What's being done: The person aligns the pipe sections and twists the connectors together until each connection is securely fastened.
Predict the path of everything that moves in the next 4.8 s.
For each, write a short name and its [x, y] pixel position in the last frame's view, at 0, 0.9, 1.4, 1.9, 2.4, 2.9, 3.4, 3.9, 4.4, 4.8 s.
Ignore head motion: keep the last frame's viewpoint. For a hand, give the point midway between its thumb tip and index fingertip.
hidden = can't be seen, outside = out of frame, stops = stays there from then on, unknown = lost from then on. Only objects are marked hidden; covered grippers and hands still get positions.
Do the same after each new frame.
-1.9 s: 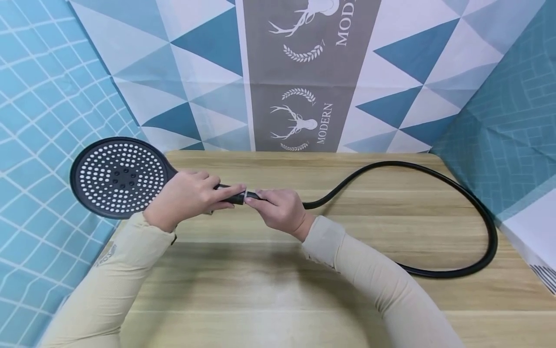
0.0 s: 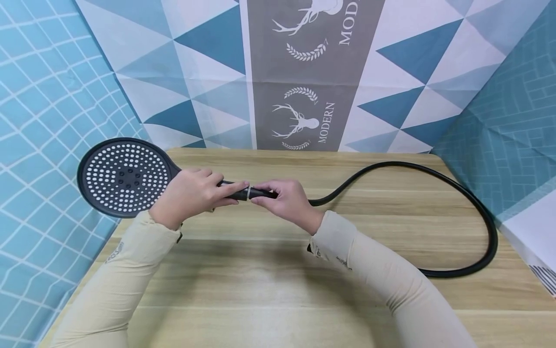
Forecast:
black handheld shower head: [146, 180] [141, 178] [142, 178] [139, 182] [140, 182] [140, 182] [147, 185] [147, 197] [150, 207] [154, 217]
left hand: [235, 191] [235, 187] [234, 189] [230, 188] [230, 191] [231, 191] [229, 201] [222, 201] [219, 212] [217, 217]
right hand: [247, 195] [247, 191] [245, 193] [243, 192] [242, 193] [242, 193] [240, 200] [259, 204] [271, 213] [269, 215]

